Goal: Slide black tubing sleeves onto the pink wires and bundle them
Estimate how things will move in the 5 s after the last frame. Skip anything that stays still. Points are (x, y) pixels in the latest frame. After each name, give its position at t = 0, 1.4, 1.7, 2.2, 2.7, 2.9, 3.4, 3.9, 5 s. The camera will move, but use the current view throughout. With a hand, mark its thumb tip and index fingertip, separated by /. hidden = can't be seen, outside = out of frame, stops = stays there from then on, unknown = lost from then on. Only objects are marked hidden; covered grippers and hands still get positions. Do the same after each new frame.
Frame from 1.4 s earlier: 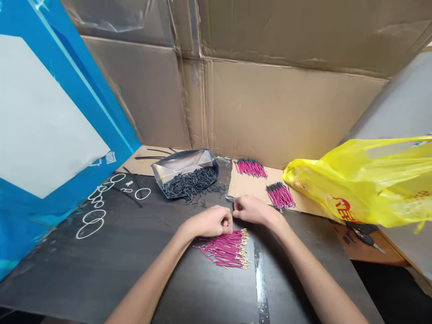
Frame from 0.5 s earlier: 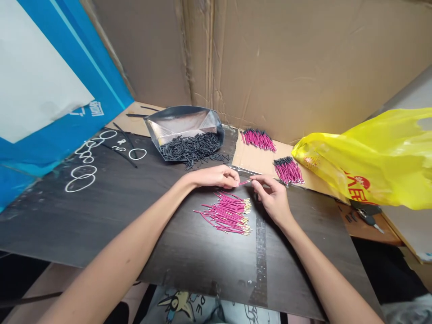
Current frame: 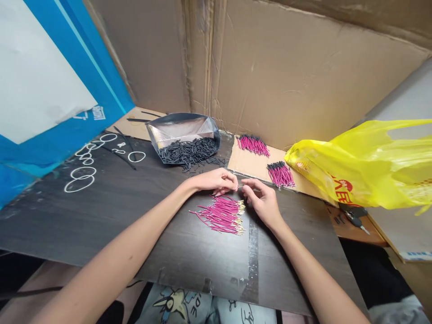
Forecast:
small bunch of pink wires: (229, 188) (231, 189) (219, 166) (227, 170) (234, 173) (234, 174) (234, 173) (233, 176) (228, 169)
left hand: (239, 191)/(235, 192) (241, 189)/(237, 193) (228, 162)/(226, 167) (232, 167)/(231, 173) (236, 175)/(233, 180) (236, 177)/(234, 182) (236, 177)/(234, 182) (236, 183)/(234, 186) (234, 172)/(232, 176)
right hand: (244, 188)/(241, 184) (240, 192)/(243, 182) (240, 185)/(234, 177) (236, 181)/(234, 176) (246, 174)/(243, 175) (243, 176)/(240, 177) (245, 175)/(242, 176) (239, 181)/(241, 179) (242, 179)/(238, 176)

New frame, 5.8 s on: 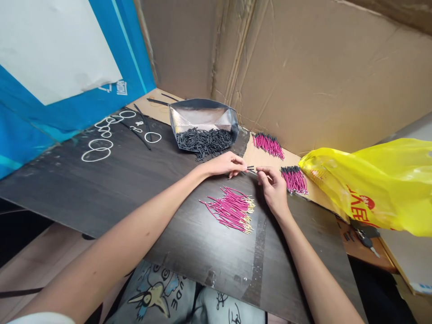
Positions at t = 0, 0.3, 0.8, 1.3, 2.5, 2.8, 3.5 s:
small bunch of pink wires: (245, 168) (245, 169) (245, 169) (245, 168) (254, 169) (255, 170) (263, 160)
left hand: (249, 172)/(245, 176) (248, 172)/(245, 176) (248, 172)/(243, 176) (249, 171)/(243, 175) (263, 169)/(259, 172) (263, 172)/(259, 174) (261, 165)/(262, 164)
right hand: (260, 172)/(257, 171) (258, 174)/(255, 171) (259, 175)/(255, 174) (259, 175)/(255, 173) (251, 178)/(249, 180) (253, 178)/(248, 181) (268, 168)/(266, 170)

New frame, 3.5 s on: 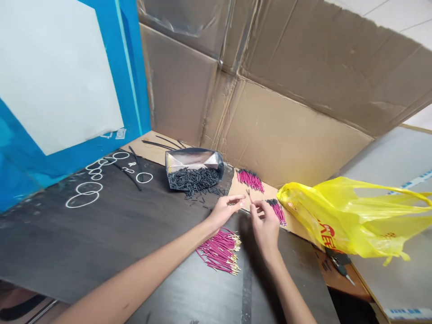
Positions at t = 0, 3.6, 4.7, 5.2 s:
left hand: (247, 203)/(248, 201) (231, 200)/(229, 205) (229, 230)/(227, 230) (236, 227)/(232, 231)

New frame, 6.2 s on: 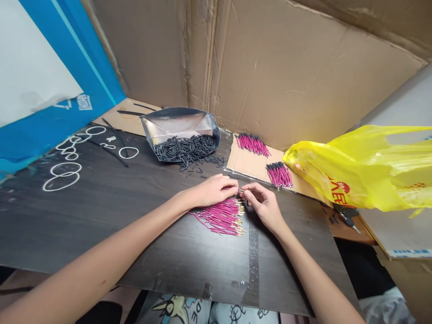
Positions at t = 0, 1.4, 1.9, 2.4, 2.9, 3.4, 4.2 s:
small bunch of pink wires: (238, 191) (232, 175) (233, 175) (233, 176) (229, 171) (228, 171) (231, 173)
left hand: (239, 191)/(236, 197) (234, 178)/(229, 186) (233, 179)/(229, 187) (234, 181)/(230, 187) (232, 170)/(229, 178) (232, 170)/(229, 178) (232, 179)/(229, 186)
right hand: (245, 193)/(242, 191) (241, 178)/(240, 182) (243, 179)/(242, 182) (244, 180)/(244, 174) (243, 178)/(241, 173) (234, 184)/(234, 185) (245, 178)/(243, 181)

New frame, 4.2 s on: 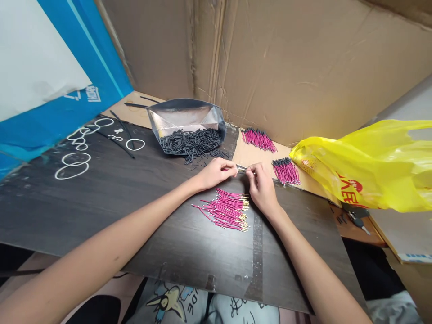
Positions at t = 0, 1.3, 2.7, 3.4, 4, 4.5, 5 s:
small bunch of pink wires: (236, 167) (239, 172) (224, 161) (236, 169) stops
left hand: (237, 173)/(233, 180) (241, 178)/(237, 184) (232, 158)/(232, 165) (240, 174)/(234, 182) (239, 176)/(236, 182) (240, 174)/(238, 180) (240, 173)/(233, 181)
right hand: (250, 173)/(248, 175) (246, 175)/(244, 179) (240, 179)/(236, 180) (253, 171)/(249, 170) (248, 175)/(245, 172) stops

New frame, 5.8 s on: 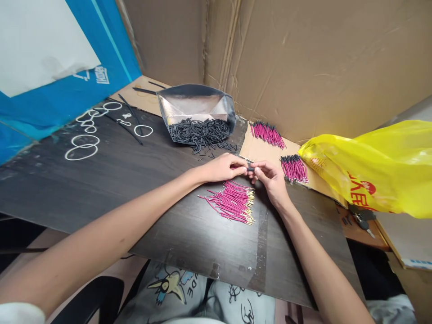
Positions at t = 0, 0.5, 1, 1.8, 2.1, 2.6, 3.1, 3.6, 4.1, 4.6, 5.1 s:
small bunch of pink wires: (245, 167) (246, 164) (248, 160) (247, 158) (253, 156) (285, 138) (274, 142) hidden hidden hidden hidden
single pink wire: hidden hidden hidden hidden hidden (240, 186) (240, 186) (240, 186) (245, 181) (247, 171) (244, 157)
left hand: (247, 172)/(249, 178) (248, 169)/(245, 176) (255, 162)/(255, 166) (253, 160)/(251, 164) (253, 159)/(254, 159) (248, 165)/(251, 163) (246, 163)/(250, 164) (221, 149)/(229, 149) (230, 152)/(228, 155) (239, 161)/(239, 164) (234, 154)/(233, 159)
right hand: (254, 169)/(251, 167) (255, 169)/(251, 167) (242, 170)/(240, 170) (247, 171)/(244, 172) (256, 168)/(251, 167) (290, 140)/(288, 143) (276, 141)/(274, 142) (260, 182)/(252, 178) (258, 183)/(256, 185) (257, 176)/(254, 178) (250, 169)/(246, 165)

